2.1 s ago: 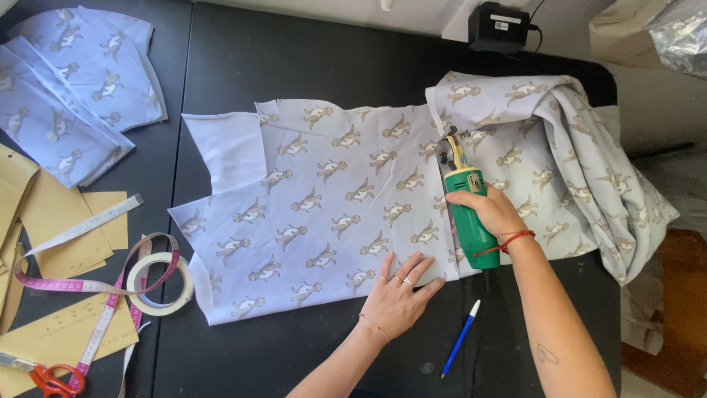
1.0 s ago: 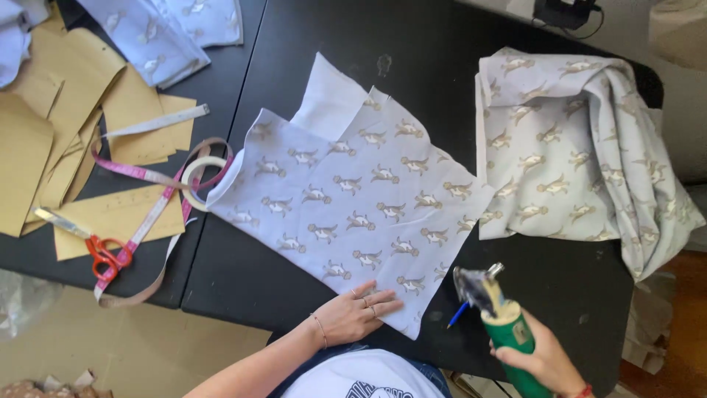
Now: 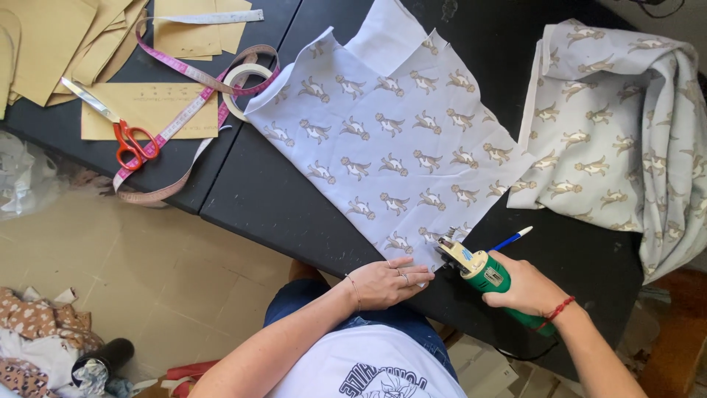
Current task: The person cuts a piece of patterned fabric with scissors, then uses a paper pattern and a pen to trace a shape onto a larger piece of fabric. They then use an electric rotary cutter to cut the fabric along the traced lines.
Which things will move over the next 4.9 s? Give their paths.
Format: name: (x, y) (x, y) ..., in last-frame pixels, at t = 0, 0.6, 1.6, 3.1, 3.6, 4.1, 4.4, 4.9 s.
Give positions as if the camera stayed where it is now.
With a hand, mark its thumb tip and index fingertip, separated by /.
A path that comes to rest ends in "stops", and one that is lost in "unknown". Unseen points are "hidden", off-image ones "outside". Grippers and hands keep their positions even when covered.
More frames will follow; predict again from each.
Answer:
green electric rotary cutter: (488, 276) (436, 235) (333, 250) (333, 82) (369, 29) (444, 45) (487, 163) (479, 323)
left hand: (408, 289)/(428, 285) (405, 286)/(431, 283) (290, 161)/(304, 160) unknown
right hand: (480, 301)/(481, 272) (427, 262)/(431, 229) (313, 250)/(338, 239) (317, 34)/(339, 83) outside/(374, 37) outside/(450, 44) (457, 152)/(479, 148) (466, 322)/(482, 309)

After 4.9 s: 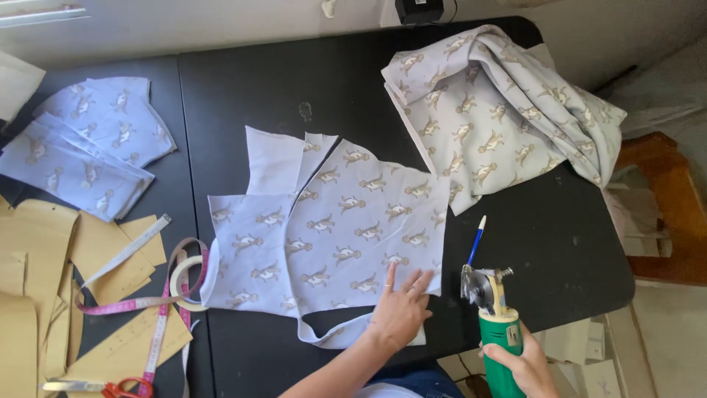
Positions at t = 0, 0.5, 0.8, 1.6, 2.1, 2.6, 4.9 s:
green electric rotary cutter: (499, 334) (503, 343) (493, 322) (453, 275) (424, 240) (404, 211) hidden
patterned fabric piece with curved edge: (367, 227) (362, 263) (347, 259) stops
left hand: (432, 316)/(428, 296) (419, 289)/(395, 251) (433, 295)/(389, 243) (434, 296)/(388, 241) (436, 297)/(388, 242) (436, 297)/(388, 242) outside
right hand: (488, 344)/(495, 317) (495, 357)/(497, 343) (482, 335)/(489, 320) (438, 290)/(449, 272) (406, 253)/(422, 239) (387, 215)/(397, 209) unknown

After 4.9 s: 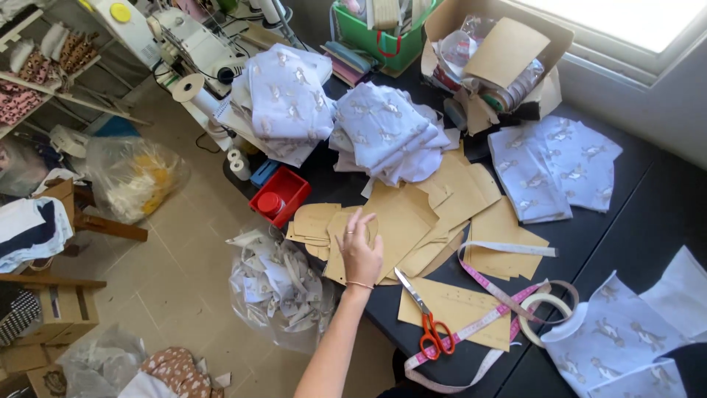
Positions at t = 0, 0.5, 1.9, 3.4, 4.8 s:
patterned fabric piece with curved edge: (646, 384) (646, 384) (646, 384) outside outside
thick stack of folded patterned fabric: (381, 122) (383, 108) (452, 205) stops
folded patterned fabric piece: hidden hidden (390, 84) outside hidden
left hand: (377, 239)/(374, 218) (402, 162)/(400, 123) (391, 112)/(395, 96) outside outside

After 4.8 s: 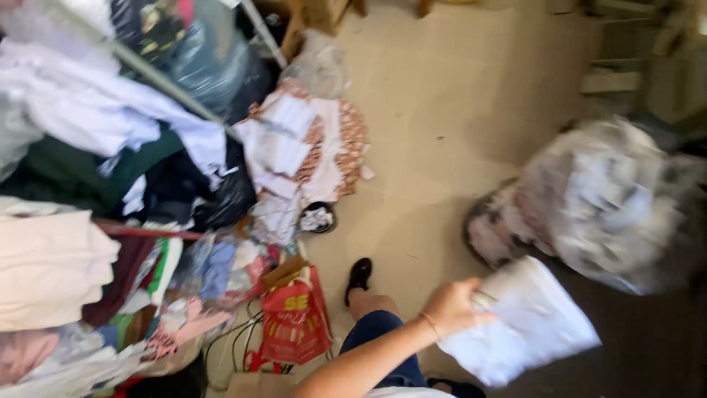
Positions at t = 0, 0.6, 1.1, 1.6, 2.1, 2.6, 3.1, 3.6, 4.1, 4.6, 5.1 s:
patterned fabric piece with curved edge: (525, 323) (211, 159) (268, 178) hidden hidden hidden hidden hidden hidden hidden hidden
left hand: (490, 315)/(484, 294) (261, 217)/(258, 200) (408, 297)/(418, 300) outside outside outside outside outside outside outside outside

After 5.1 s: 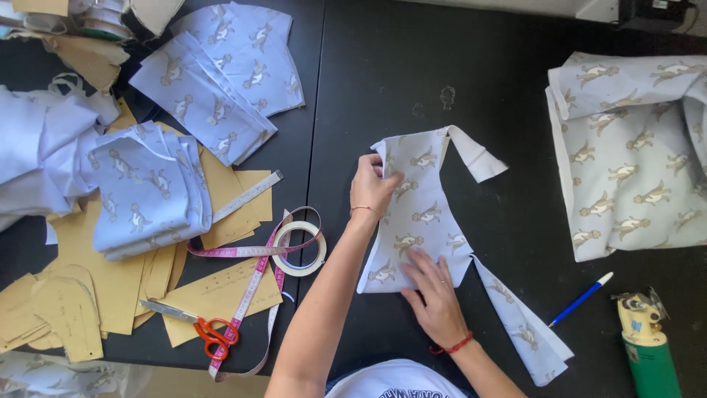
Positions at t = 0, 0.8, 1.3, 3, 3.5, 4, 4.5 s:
blue pen: (581, 300) (581, 300) (581, 300) hidden (485, 308) (472, 312) (458, 312)
patterned fabric remnant with thin tails: (418, 216) (592, 74) (433, 283) (407, 280) stops
thick stack of folded patterned fabric: (149, 190) (149, 190) (149, 190) (149, 190) (149, 190) (149, 173) (230, 89)
left hand: (402, 174)/(382, 162) (373, 158)/(374, 150) (362, 322)/(367, 333) (211, 307)/(206, 304) (175, 300)/(172, 296) (143, 225)/(137, 204) (252, 161)/(231, 115)
right hand: (404, 288)/(401, 266) (704, 67)/outside (498, 311)/(510, 275) (535, 270)/(529, 264) (440, 296)/(444, 286) (429, 298)/(432, 288) (412, 299)/(415, 289)

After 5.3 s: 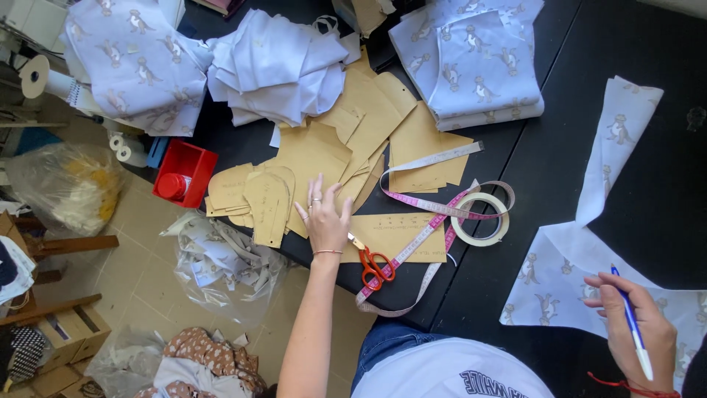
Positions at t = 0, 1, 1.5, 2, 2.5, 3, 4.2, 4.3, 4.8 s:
long brown paper pattern strip: hidden hidden hidden hidden hidden (331, 142) (326, 166) (345, 143) (477, 205)
wide brown paper bodice pattern: (309, 166) (295, 154) (289, 137) (275, 140) (282, 138) (278, 163) stops
left hand: (348, 202)/(341, 188) (326, 169)/(310, 159) (291, 157)/(287, 156) (266, 136)/(266, 135) (271, 138)/(269, 128) (316, 171)/(308, 166) (318, 153)/(308, 158) (330, 144)/(321, 146) (457, 184)/(471, 175)
right hand: (601, 286)/(603, 274) (603, 290)/(604, 280) (611, 293)/(612, 282) (612, 293)/(614, 284) (612, 294)/(613, 283) (614, 294)/(615, 284) (609, 297)/(607, 286) (609, 295)/(605, 284) (604, 279)/(603, 251)

